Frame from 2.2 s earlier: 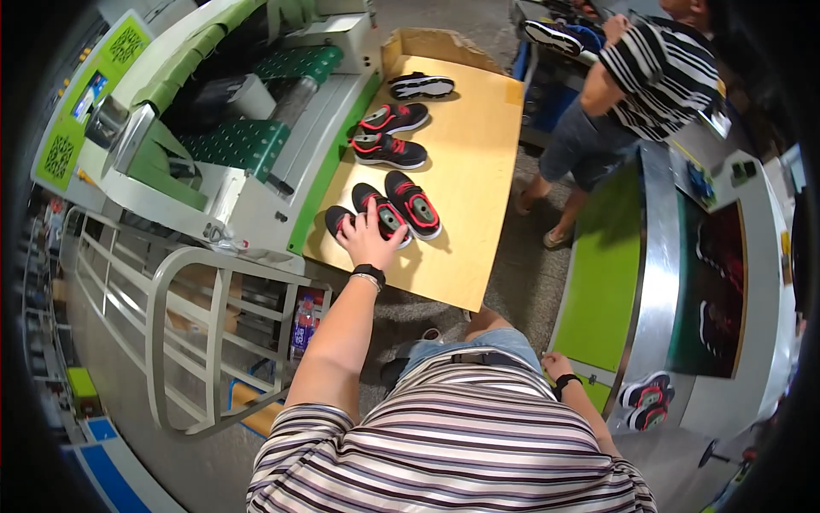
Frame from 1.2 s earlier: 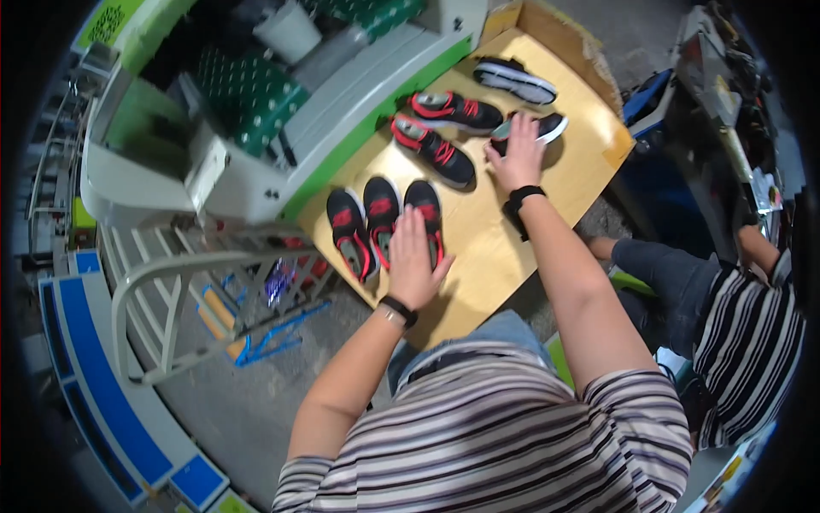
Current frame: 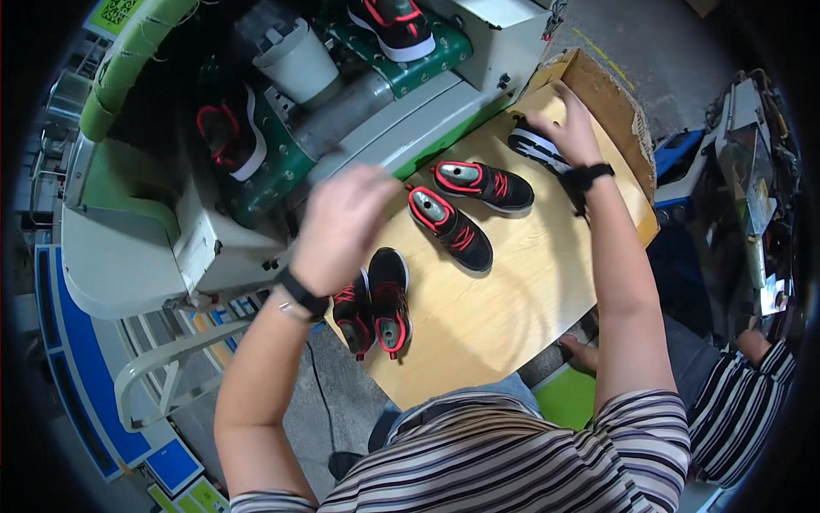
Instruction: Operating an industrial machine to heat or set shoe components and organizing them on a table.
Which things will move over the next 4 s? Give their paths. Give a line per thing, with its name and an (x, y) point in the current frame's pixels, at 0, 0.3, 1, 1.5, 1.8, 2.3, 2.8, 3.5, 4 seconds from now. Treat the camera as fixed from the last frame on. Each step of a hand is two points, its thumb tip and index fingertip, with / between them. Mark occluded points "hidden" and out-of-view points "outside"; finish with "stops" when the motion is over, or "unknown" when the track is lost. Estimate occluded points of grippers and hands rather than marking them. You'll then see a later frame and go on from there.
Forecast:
black sneaker with red laces: (450, 230) (445, 240) (478, 320) (462, 327) (302, 292) (221, 171) stops
black sneaker with red laces: (484, 186) (484, 186) (484, 186) (484, 186) (484, 186) (484, 186) (476, 190) (461, 315) (470, 299)
black sneaker with red laces: (542, 145) (561, 185) (523, 321) (522, 321) (506, 231) (371, 56) (371, 56) hidden hidden
black sneaker with red laces: hidden hidden hidden (496, 153) (496, 153) (496, 153) (496, 153) (522, 227) (556, 298)
left hand: (373, 224)/(393, 184) (415, 232)/(430, 203) (477, 368)/(462, 314) (470, 350)/(453, 292) (315, 317)/(257, 237) (335, 229)/(299, 180) (440, 203)/(443, 159) (455, 360)/(430, 339) (471, 330)/(448, 282)
right hand: (534, 110)/(551, 88) (575, 224)/(589, 192) (504, 364)/(546, 321) (519, 348)/(552, 307) (528, 280)/(571, 227) (479, 149)/(479, 87) (528, 233)/(533, 209) (510, 225)/(495, 200) (524, 315)/(568, 283)

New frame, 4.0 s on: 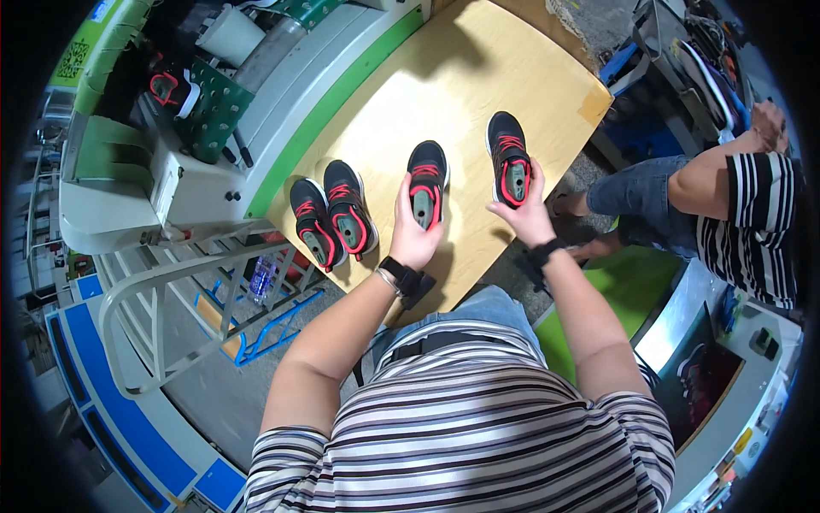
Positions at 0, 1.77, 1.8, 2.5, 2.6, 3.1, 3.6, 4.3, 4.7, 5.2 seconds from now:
black sneaker with red laces: (427, 183) (186, 85) (186, 85) hidden hidden hidden hidden hidden hidden hidden
black sneaker with red laces: (509, 156) outside outside hidden hidden hidden hidden hidden hidden hidden
black sneaker with red laces: hidden (397, 149) (387, 163) (393, 208) stops
left hand: (440, 221)/(404, 176) (365, 220)/(339, 184) (361, 220)/(333, 186) (367, 210)/(345, 179) (368, 206)/(347, 176) (369, 187)/(348, 159) stops
right hand: (495, 201)/(533, 161) (374, 181)/(374, 163) (353, 212)/(350, 179) (457, 376)/(461, 374) (441, 384)/(443, 382) (442, 392)/(446, 389) stops

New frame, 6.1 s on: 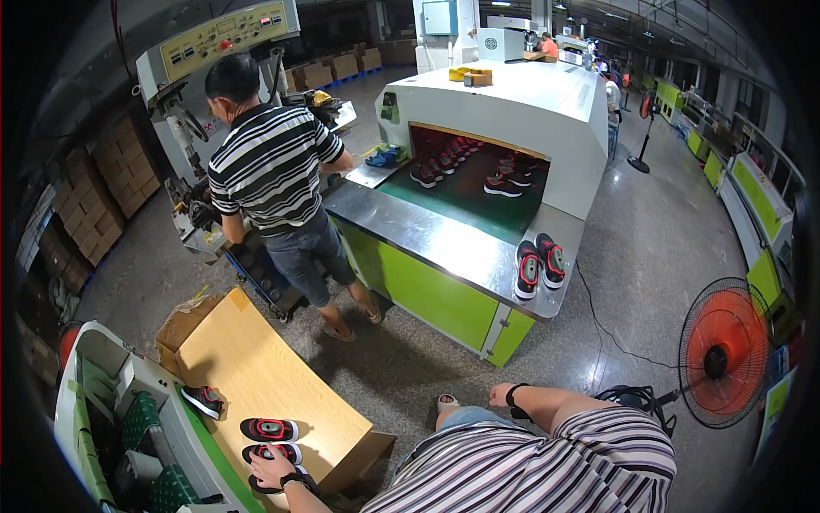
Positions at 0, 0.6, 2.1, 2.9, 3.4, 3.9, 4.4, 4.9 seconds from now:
black sneaker with red laces: (272, 454) (272, 454) (272, 454) (272, 454) (272, 454) (270, 455) (281, 448) (170, 492)
black sneaker with red laces: (269, 430) (269, 430) (269, 430) (150, 476) (138, 480) stops
black sneaker with red laces: (202, 400) (202, 400) (202, 400) (202, 400) (203, 400) (260, 423) (262, 418) (132, 410)
black sneaker with red laces: hidden (214, 344) (238, 408) (124, 393) (126, 422) stops
left hand: (267, 446)/(249, 455) (267, 444)/(251, 453) (283, 435)/(252, 454) (159, 473)/(144, 494) (252, 458)/(230, 474) (289, 443)/(265, 462) (289, 437)/(278, 462) (166, 484)/(158, 508)
right hand: (488, 406)/(490, 401) (490, 404)/(493, 398) (238, 381)/(242, 386) (140, 403)/(125, 380) (216, 409)/(205, 389) (283, 416)/(261, 406) (282, 415)/(263, 405) (140, 415)/(125, 398)

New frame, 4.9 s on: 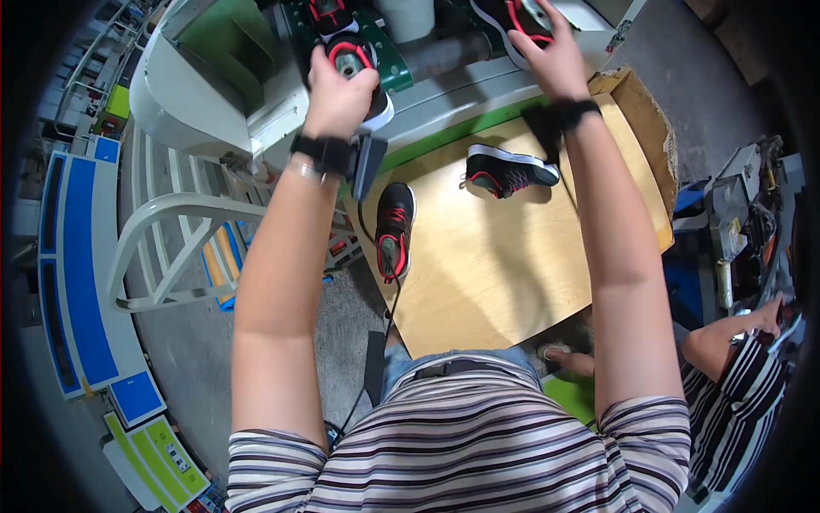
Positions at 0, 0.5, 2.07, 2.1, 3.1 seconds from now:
black sneaker with red laces: (395, 231) (395, 231) (368, 93) (366, 93) (351, 66)
black sneaker with red laces: (355, 74) (335, 24) stops
black sneaker with red laces: (515, 22) outside outside outside hidden
black sneaker with red laces: (510, 171) (509, 191) (494, 266) (498, 255) (507, 20)
left hand: (367, 70)/(319, 42) (405, 243)/(375, 189) (403, 124)/(339, 79) (400, 122)/(336, 78) (387, 63)/(315, 45)
right hand: (511, 34)/(538, 4) (539, 221)/(542, 196) (498, 293)/(527, 246) (502, 283)/(532, 234) (508, 47)/(535, 12)

